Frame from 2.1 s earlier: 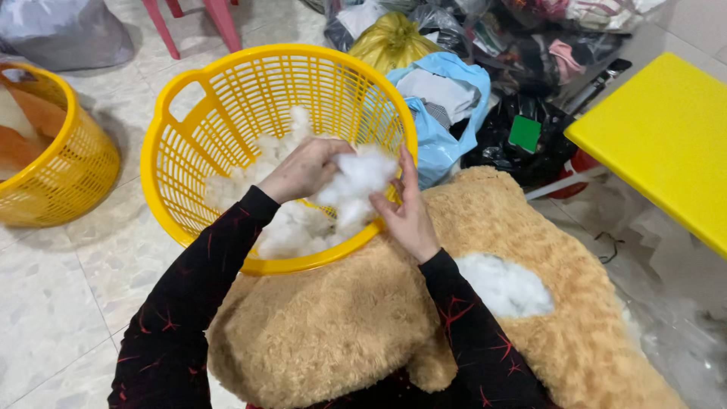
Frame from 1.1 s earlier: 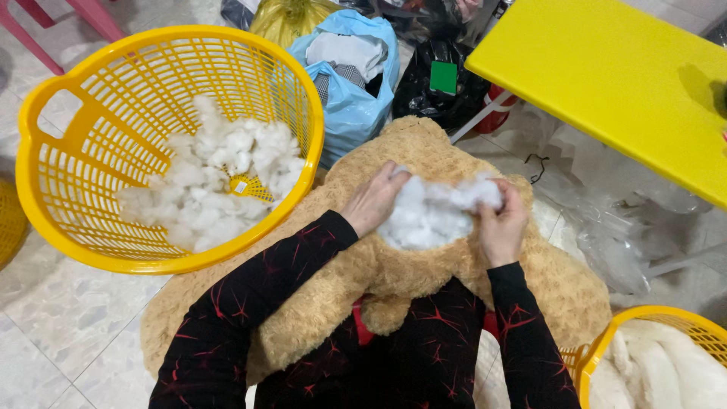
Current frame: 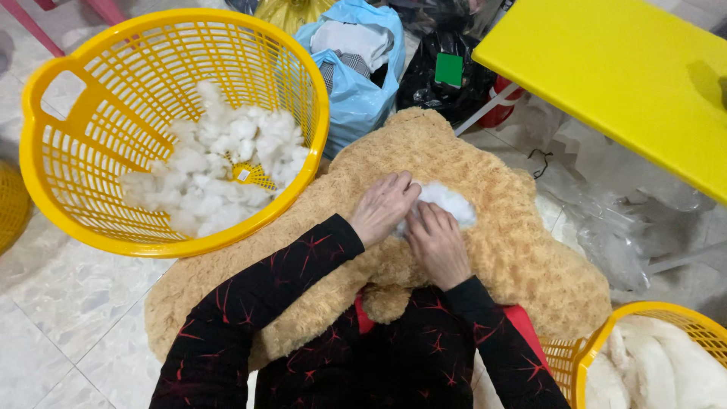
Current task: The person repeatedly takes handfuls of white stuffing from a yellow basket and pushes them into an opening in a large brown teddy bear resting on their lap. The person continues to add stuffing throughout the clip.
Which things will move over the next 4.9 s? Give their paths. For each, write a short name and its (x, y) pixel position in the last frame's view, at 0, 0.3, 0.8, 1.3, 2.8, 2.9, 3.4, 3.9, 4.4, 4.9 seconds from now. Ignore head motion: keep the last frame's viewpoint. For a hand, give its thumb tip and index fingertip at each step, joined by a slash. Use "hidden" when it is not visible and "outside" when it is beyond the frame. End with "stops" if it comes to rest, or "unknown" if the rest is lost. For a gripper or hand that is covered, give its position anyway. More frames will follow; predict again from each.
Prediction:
handful of white stuffing: (436, 202) (427, 201) (418, 206) (405, 198) (433, 201) (430, 205) (430, 200) (414, 197) (412, 195) (437, 212)
left hand: (401, 203)/(409, 192) (393, 226)/(404, 189) (376, 196)/(383, 194) (372, 224)/(379, 170) (432, 223)/(437, 181) (423, 208)/(437, 195) (407, 222)/(413, 194) (418, 218)/(409, 194) (409, 229)/(414, 197) (313, 204)/(310, 178)
right hand: (406, 232)/(411, 209) (412, 214)/(414, 195) (448, 209)/(449, 203) (441, 213)/(448, 192) (445, 203)/(445, 200) (441, 207)/(439, 203) (450, 224)/(447, 197) (422, 213)/(433, 189) (437, 226)/(433, 193) (363, 213)/(356, 191)

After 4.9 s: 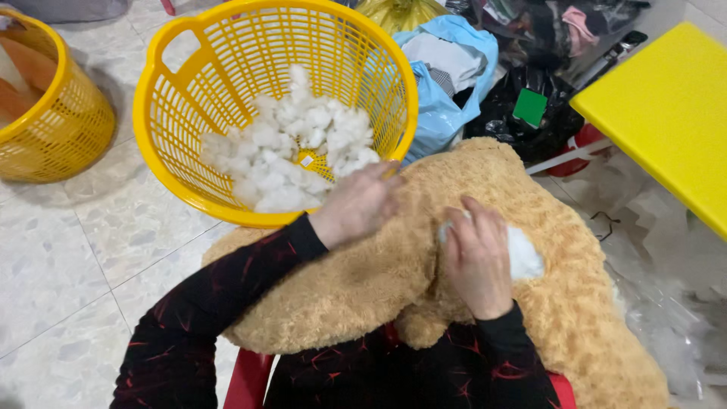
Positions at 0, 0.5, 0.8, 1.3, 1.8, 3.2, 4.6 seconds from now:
handful of white stuffing: (513, 250) (487, 241) (487, 241) (487, 241) (487, 241) hidden hidden
handful of white stuffing: hidden hidden hidden (304, 123) (507, 189) (529, 238) (505, 231)
left hand: (397, 208)/(401, 181) (297, 187)/(303, 161) (308, 181)/(308, 173) (291, 125)/(285, 131) (476, 186)/(481, 175) (491, 235)/(498, 203) (487, 227)/(491, 191)
right hand: (450, 232)/(449, 208) (335, 212)/(335, 197) (338, 216)/(336, 202) (343, 194)/(343, 169) (532, 208)/(541, 179) (585, 248)/(587, 237) (506, 252)/(542, 218)

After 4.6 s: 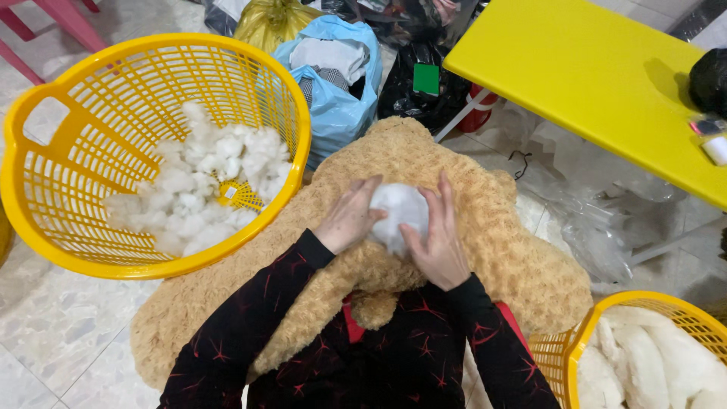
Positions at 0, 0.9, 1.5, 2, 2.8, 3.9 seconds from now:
left hand: (385, 211)/(380, 178) (362, 179)/(364, 171) (397, 208)/(391, 183) (382, 195)/(383, 194) (364, 181)/(363, 175) (411, 267)/(409, 222)
right hand: (403, 228)/(421, 189) (422, 209)/(416, 201) (401, 216)/(419, 183) (418, 209)/(421, 204) (442, 219)/(437, 205) (410, 248)/(415, 213)

